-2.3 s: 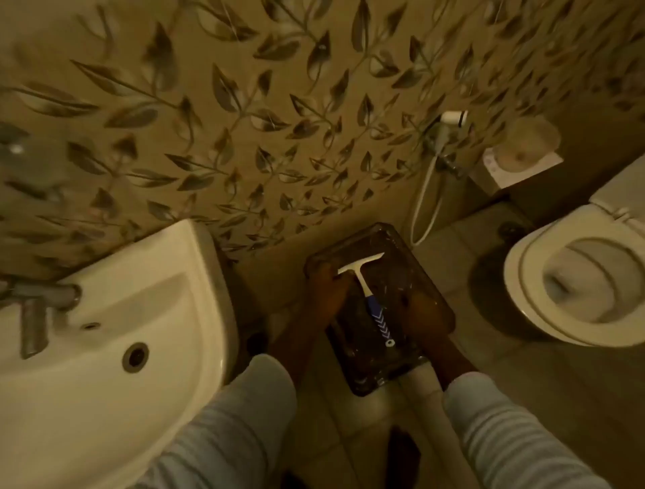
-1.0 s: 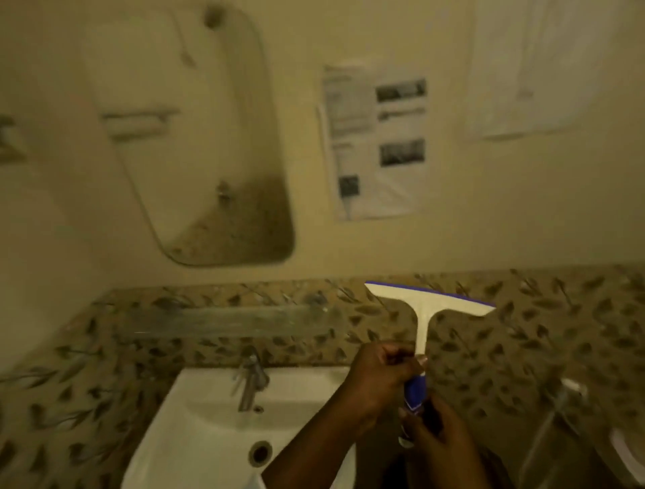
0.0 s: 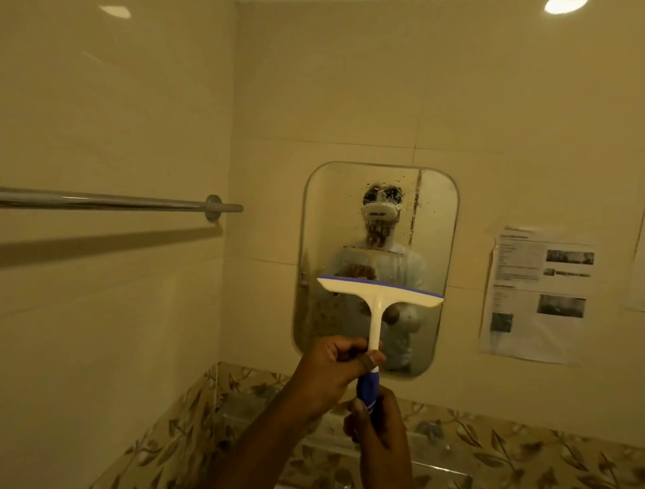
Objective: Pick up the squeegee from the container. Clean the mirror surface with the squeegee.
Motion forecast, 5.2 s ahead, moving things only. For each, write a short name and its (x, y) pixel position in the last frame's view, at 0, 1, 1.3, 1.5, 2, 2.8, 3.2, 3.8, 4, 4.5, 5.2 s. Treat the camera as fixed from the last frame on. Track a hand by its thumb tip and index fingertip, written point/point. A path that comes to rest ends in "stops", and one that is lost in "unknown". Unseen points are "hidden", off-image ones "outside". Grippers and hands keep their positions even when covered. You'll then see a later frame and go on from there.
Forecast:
white and blue squeegee: (373, 348) (354, 217) (346, 208) (338, 210) (326, 207) (332, 254) (329, 312) (332, 372) (344, 303) (344, 196) (353, 231)
left hand: (378, 355)/(380, 345) (296, 306)/(288, 245) (301, 298)/(289, 241) (304, 294)/(293, 239) (305, 293)/(297, 241) (304, 293)/(294, 243) (304, 293)/(294, 243) (303, 295)/(299, 245) stops
right hand: (353, 401)/(352, 393) (373, 242)/(379, 224) (366, 232)/(369, 216) (346, 239)/(350, 230) (326, 233)/(336, 223) (332, 281)/(337, 268) (328, 337)/(334, 325) (338, 398)/(339, 385) (343, 325)/(342, 322) (345, 210)/(345, 216) (355, 242)/(348, 250)

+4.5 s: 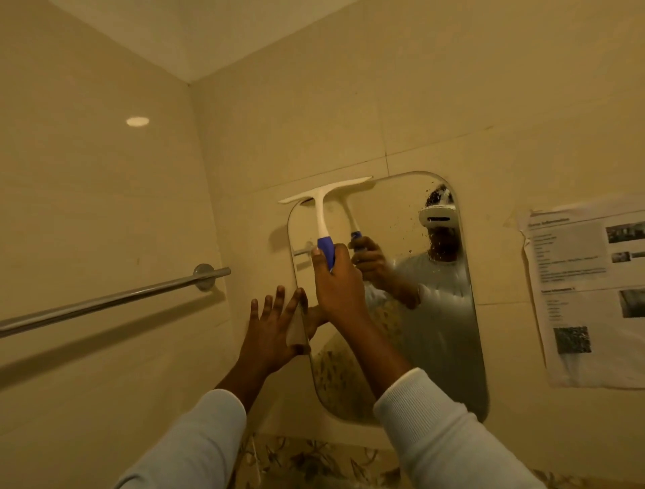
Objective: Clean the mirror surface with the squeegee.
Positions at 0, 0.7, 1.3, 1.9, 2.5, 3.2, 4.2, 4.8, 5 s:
white and blue squeegee: (322, 231) (346, 264) (387, 406) (338, 237) (370, 297) (401, 444) (445, 352) (419, 348) (413, 241)
right hand: (316, 249)/(321, 254) (342, 280)/(339, 290) (378, 426)/(375, 441) (332, 253)/(328, 267) (367, 314)/(362, 324) (387, 449)/(387, 460) (443, 366)/(431, 383) (419, 367)/(405, 382) (412, 257)/(407, 268)

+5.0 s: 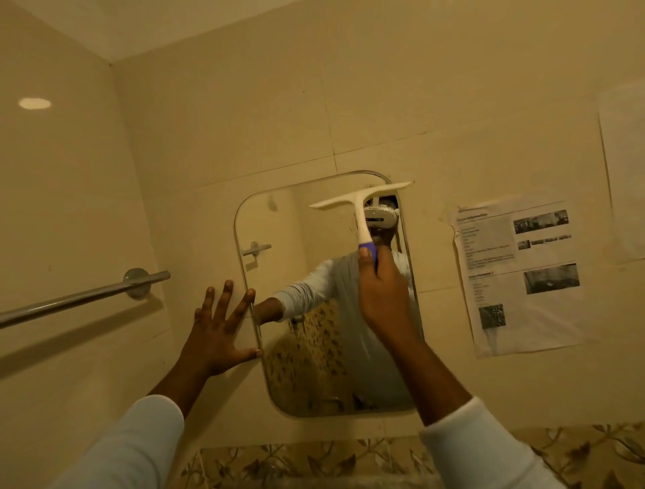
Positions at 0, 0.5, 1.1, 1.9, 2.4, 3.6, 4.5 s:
white and blue squeegee: (364, 235) (400, 342) (408, 481) (306, 244) (321, 420) (269, 243) (302, 371)
right hand: (364, 250)/(359, 261) (399, 358)/(391, 370) outside (308, 261)/(308, 271) (320, 443)/(319, 452) (270, 263)/(269, 272) (301, 397)/(299, 405)

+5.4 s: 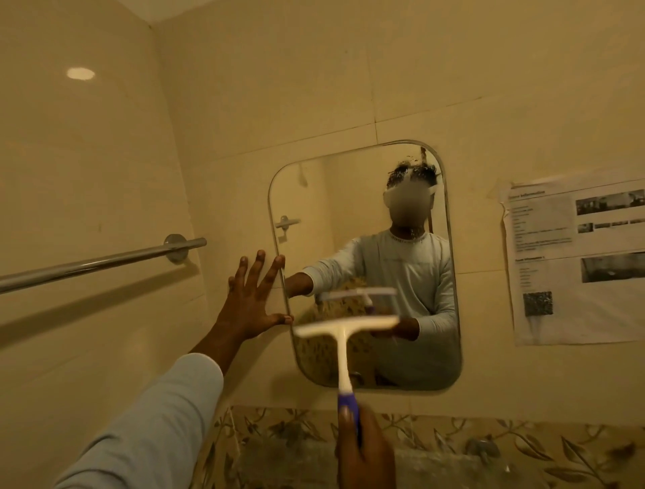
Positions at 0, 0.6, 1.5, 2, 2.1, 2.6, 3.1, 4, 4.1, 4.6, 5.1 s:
white and blue squeegee: (345, 382) (300, 197) (451, 253) (442, 378) (441, 399) (435, 385) (398, 190) (425, 403) (425, 415) (429, 452) (367, 220)
right hand: (337, 398)/(333, 401) (315, 204)/(317, 200) (461, 271)/(463, 254) (441, 401)/(446, 387) (439, 420)/(447, 405) (431, 406)/(422, 412) (397, 204)/(388, 220) (421, 420)/(415, 438) (420, 430)/(415, 448) (412, 463)/(419, 457) (364, 235)/(356, 253)

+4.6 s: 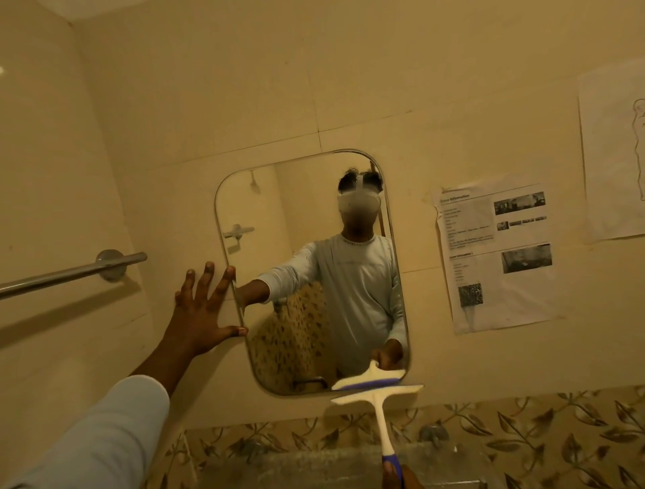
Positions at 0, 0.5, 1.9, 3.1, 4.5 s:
white and blue squeegee: (386, 445) (313, 227) (324, 350) (334, 399) (290, 332)
right hand: (371, 459)/(376, 452) (311, 241)/(305, 259) (323, 366)/(316, 373) (329, 415)/(325, 433) (290, 352)/(284, 354)

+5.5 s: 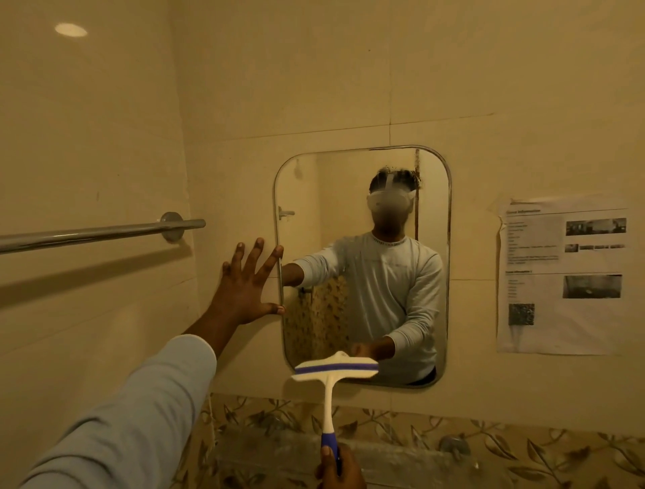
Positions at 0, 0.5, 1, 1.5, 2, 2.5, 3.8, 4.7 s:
white and blue squeegee: (328, 422) (372, 358) (381, 255) (366, 231) (327, 207) (314, 204) (307, 339) (309, 409)
left hand: (287, 311)/(274, 248) (287, 303)/(276, 245) (367, 273)/(378, 277) (373, 257)/(382, 274) (325, 218)/(339, 252) (310, 211)/(325, 243) (302, 352)/(321, 378) (308, 422)/(325, 453)
right hand: (323, 444)/(320, 454) (368, 386)/(364, 383) (381, 284)/(378, 273) (473, 204)/(470, 199) (453, 204)/(466, 175) (454, 202)/(469, 172) stops

